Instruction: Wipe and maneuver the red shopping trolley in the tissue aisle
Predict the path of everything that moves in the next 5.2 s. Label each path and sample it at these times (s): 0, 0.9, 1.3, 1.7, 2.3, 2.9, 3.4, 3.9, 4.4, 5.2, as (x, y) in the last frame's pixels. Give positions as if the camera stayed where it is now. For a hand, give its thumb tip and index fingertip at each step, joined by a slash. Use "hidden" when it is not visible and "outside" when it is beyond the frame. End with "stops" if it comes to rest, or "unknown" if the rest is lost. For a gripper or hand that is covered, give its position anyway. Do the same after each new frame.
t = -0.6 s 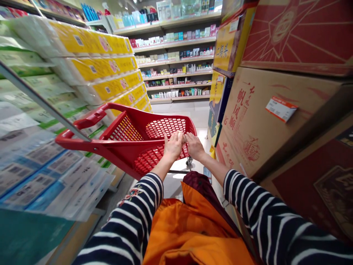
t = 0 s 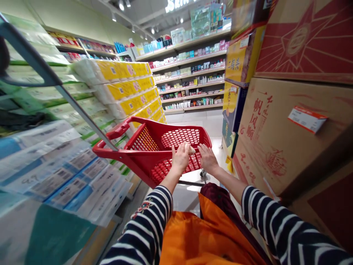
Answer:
red shopping trolley: (163, 149) (165, 151) (164, 149) (163, 150) (162, 149) (162, 149) (160, 149) (167, 150) (168, 149) (156, 153)
small white wipe: (190, 149) (142, 151) (159, 151) (176, 149) (166, 152) (196, 147) (209, 146) (194, 146) (155, 150) (92, 126)
left hand: (189, 154)/(189, 144) (140, 156)/(140, 144) (156, 156)/(157, 145) (173, 155)/(173, 143) (165, 162)/(161, 149) (165, 161)/(161, 150) (165, 162)/(161, 150) (168, 161)/(165, 148) (149, 165)/(147, 150) (115, 156)/(101, 143)
right hand: (202, 157)/(197, 147) (197, 158)/(192, 147) (193, 159)/(188, 148) (184, 160)/(177, 149) (169, 157)/(166, 152) (196, 151)/(194, 146) (209, 149)/(207, 144) (192, 147)/(191, 144) (158, 152)/(156, 146) (104, 132)/(91, 133)

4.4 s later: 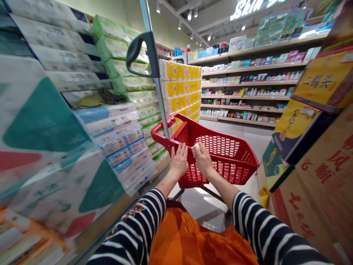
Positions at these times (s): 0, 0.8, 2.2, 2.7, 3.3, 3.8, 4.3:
red shopping trolley: (207, 153) (199, 154) (199, 157) (202, 152) stops
small white wipe: (194, 149) (157, 113) (156, 113) (159, 132) (160, 135) (167, 160) (173, 165)
left hand: (185, 161)/(186, 146) (162, 143)/(156, 128) (164, 143)/(154, 129) (166, 149)/(157, 137) (165, 161)/(156, 150) (169, 172)/(162, 159) (175, 177)/(170, 163)
right hand: (196, 152)/(194, 146) (163, 121)/(155, 119) (163, 123)/(155, 119) (166, 139)/(158, 137) (165, 143)/(158, 141) (172, 166)/(166, 165) (176, 171)/(172, 170)

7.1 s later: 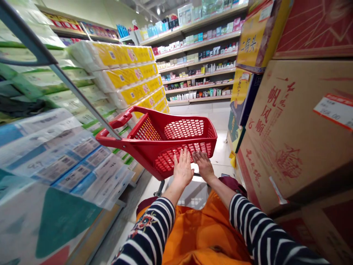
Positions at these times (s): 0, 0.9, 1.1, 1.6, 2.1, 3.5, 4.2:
small white wipe: (195, 156) (202, 141) (195, 143) (186, 143) (178, 159) (150, 159) (131, 157)
right hand: (199, 161)/(192, 154) (205, 151)/(201, 142) (198, 149)/(193, 142) (190, 151)/(184, 144) (182, 162)/(175, 158) (155, 163)/(147, 162) (138, 161)/(129, 160)

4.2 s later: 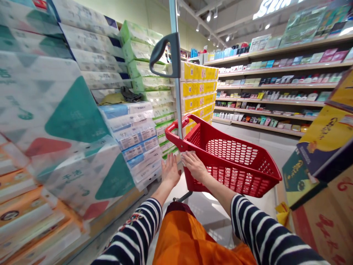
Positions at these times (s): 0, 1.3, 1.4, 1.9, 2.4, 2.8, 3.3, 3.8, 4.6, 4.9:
red shopping trolley: (218, 157) (219, 160) (219, 160) (224, 157) (226, 155) (223, 155) (222, 153) (220, 153) (222, 153) (227, 154)
small white wipe: (183, 157) (231, 159) (222, 158) (249, 162) (232, 162) (277, 165) (274, 177) (246, 174) (236, 173) (244, 156)
left hand: (179, 169)/(175, 155) (192, 155)/(192, 142) (193, 155)/(193, 143) (204, 162)/(205, 147) (208, 163)/(210, 147) (246, 178)/(252, 163) (251, 185)/(259, 173) (242, 184)/(248, 171) (230, 181)/(235, 168) (227, 176)/(230, 162)
right hand: (187, 163)/(180, 159) (236, 165)/(228, 154) (232, 166)/(223, 154) (254, 169)/(247, 158) (235, 172)/(231, 161) (275, 172)/(279, 161) (273, 186)/(275, 174) (245, 181)/(245, 171) (239, 179)/(236, 169) (246, 166)/(245, 154)

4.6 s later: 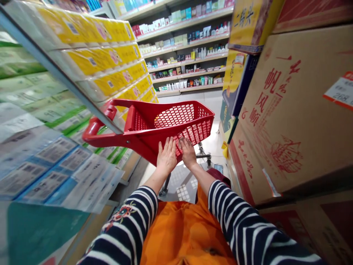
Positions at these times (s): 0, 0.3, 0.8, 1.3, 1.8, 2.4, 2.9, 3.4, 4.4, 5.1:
small white wipe: (180, 143) (178, 125) (172, 140) (163, 145) (145, 137) (121, 138) (148, 148) (165, 146) (187, 124) (196, 120)
left hand: (174, 155)/(175, 140) (168, 152)/(168, 137) (165, 156)/(166, 141) (154, 160)/(156, 145) (143, 163)/(139, 143) (132, 166)/(122, 149) (141, 169)/(134, 152) (159, 159)/(158, 143) (179, 145)/(180, 131) (190, 140)/(193, 126)
right hand: (184, 147)/(180, 139) (183, 133)/(178, 123) (177, 146)/(171, 138) (167, 151)/(160, 145) (152, 144)/(143, 137) (130, 147)/(117, 140) (154, 155)/(146, 149) (168, 150)/(162, 144) (191, 132)/(186, 124) (199, 128)/(196, 120)

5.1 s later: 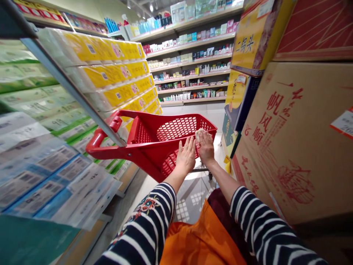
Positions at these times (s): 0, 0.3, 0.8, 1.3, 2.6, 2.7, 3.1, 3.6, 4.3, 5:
red shopping trolley: (164, 144) (162, 143) (162, 142) (163, 142) (163, 146) (163, 147) (161, 149) (163, 149) (162, 147) (159, 151)
small white wipe: (199, 135) (201, 143) (207, 131) (208, 145) (151, 140) (143, 141) (152, 144) (133, 157) (122, 153) (101, 127)
left hand: (192, 156)/(195, 141) (194, 154)/(197, 141) (200, 150)/(202, 137) (195, 156)/(197, 144) (147, 164)/(145, 145) (134, 165)/(128, 145) (116, 162)/(112, 145) (108, 166)/(104, 146) (120, 172)/(110, 153) (117, 157)/(102, 136)
right hand: (201, 144)/(198, 135) (203, 151)/(198, 143) (208, 137)/(207, 128) (212, 151)/(208, 142) (155, 147)/(147, 139) (149, 148)/(139, 138) (160, 151)/(147, 141) (141, 164)/(128, 162) (133, 162)/(117, 158) (114, 136)/(96, 132)

